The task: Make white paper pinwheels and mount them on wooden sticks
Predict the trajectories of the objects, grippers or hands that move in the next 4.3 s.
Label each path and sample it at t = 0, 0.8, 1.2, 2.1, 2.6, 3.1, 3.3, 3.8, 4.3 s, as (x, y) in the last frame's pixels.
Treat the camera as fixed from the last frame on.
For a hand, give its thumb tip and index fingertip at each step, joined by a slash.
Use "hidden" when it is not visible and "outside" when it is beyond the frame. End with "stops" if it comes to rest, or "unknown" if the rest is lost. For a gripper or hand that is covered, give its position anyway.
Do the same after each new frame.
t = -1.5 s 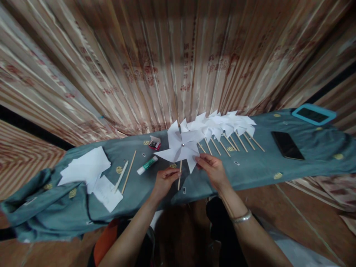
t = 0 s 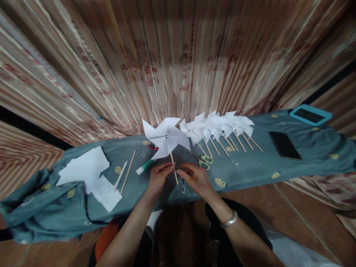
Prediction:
white paper pinwheel on a wooden stick: (166, 138) (176, 133) (182, 130) (186, 132) stops
scissors with light green handles: (202, 159) (202, 159) (202, 159) (202, 159) (202, 159) (202, 159) (202, 159) (203, 164) (215, 171)
left hand: (175, 166)/(174, 163) (175, 169)/(173, 162) (172, 172)/(170, 165) (171, 178)/(170, 171) (169, 181)/(169, 173) (168, 182)/(168, 175) (168, 182)/(168, 175) (169, 183)/(169, 176) (171, 183)/(171, 176)
right hand: (178, 171)/(177, 170) (180, 168)/(181, 171) (188, 154)/(189, 158) (193, 154)/(195, 156) (193, 154)/(197, 155) (194, 154)/(197, 155) (194, 153)/(198, 155) (204, 164)/(205, 162) (218, 177)/(220, 175)

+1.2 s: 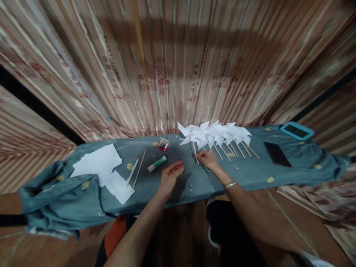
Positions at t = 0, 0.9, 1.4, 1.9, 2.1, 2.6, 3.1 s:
scissors with light green handles: (208, 166) (208, 166) (208, 166) (208, 166) (208, 166) (208, 166) (218, 173)
left hand: (186, 167)/(183, 162) (184, 173)/(182, 167) (182, 175)/(181, 170) (181, 177)/(180, 171) stops
right hand: (195, 156)/(196, 160) (199, 156)/(201, 159) (199, 156)/(202, 158) (200, 156)/(202, 158) (200, 156)/(203, 158) (209, 166)/(210, 164) (222, 177)/(224, 177)

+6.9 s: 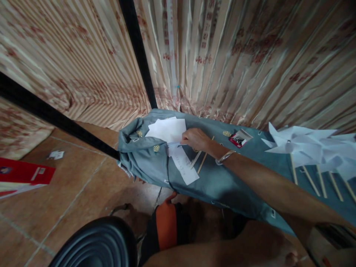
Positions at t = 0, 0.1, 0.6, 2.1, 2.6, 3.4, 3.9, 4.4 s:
square sheet of white paper: (174, 132) (175, 131) (175, 131) (177, 129) (176, 129) (332, 168) (316, 214) (308, 207)
left hand: (292, 258)/(284, 259) (292, 259)/(284, 260) (291, 260)/(284, 260) (307, 260)/(303, 243) unknown
right hand: (181, 143)/(185, 141) (182, 142)/(185, 141) (184, 141)/(187, 140) (173, 143)/(175, 136) (173, 140)/(175, 139) (347, 186)/(333, 180) (295, 230)/(281, 219) (298, 221)/(287, 209)

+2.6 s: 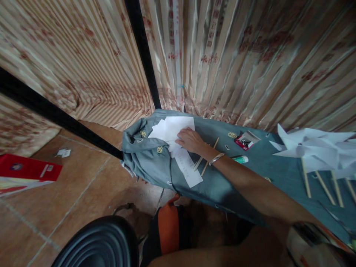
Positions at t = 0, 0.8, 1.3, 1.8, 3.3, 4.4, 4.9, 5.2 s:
square sheet of white paper: (180, 130) (323, 166) (285, 204) (282, 202) (306, 208) (274, 191) (272, 188) (267, 187)
right hand: (177, 140)/(179, 140) outside/(354, 189) (308, 240)/(291, 228) (311, 231)/(299, 217) (324, 231)/(316, 214) (302, 207)/(291, 203) (297, 201)/(291, 201) (295, 198)/(289, 199)

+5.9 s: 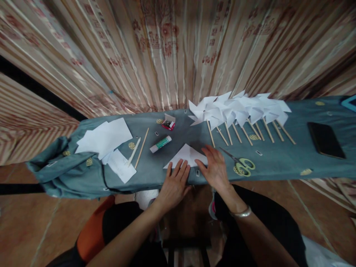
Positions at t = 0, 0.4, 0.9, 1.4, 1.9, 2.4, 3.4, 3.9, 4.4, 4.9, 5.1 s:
square sheet of white paper: (186, 156) (187, 157) (188, 158) (188, 159) (187, 158) (185, 158) (194, 159) (192, 171) (186, 167) stops
left hand: (190, 185)/(190, 167) (187, 185)/(190, 167) (174, 186)/(176, 166) (171, 186)/(169, 168) (177, 186)/(172, 166) (168, 189)/(165, 171) (184, 181)/(183, 164) (182, 183)/(190, 180) (176, 181)/(179, 176) (177, 184)/(185, 171) (185, 190)/(193, 177)
right hand: (198, 159)/(201, 150) (202, 162)/(205, 152) (211, 162)/(207, 154) (213, 163)/(208, 154) (213, 163)/(207, 154) (215, 162)/(207, 153) (198, 178)/(192, 176) (212, 178)/(198, 168) (205, 177)/(200, 176) (205, 170)/(201, 165) (205, 171)/(200, 166)

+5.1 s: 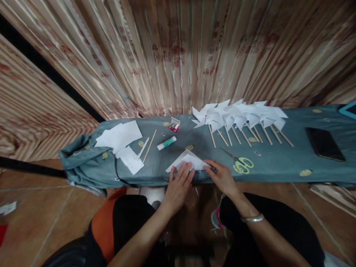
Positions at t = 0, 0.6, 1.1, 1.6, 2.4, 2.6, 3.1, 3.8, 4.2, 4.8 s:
left hand: (187, 183)/(195, 170) (192, 179)/(193, 162) (194, 179)/(193, 162) (196, 180)/(194, 163) (193, 179)/(194, 163) (192, 179)/(194, 163) (185, 179)/(187, 163) (166, 184)/(168, 167) (177, 185)/(181, 167) (172, 185)/(176, 168)
right hand: (205, 166)/(201, 163) (207, 170)/(202, 165) (208, 171)/(203, 166) (207, 171)/(204, 166) (195, 180)/(190, 169) (199, 181)/(192, 170) (212, 182)/(204, 171) (216, 181)/(210, 171) (215, 180)/(209, 170) (220, 172)/(217, 163)

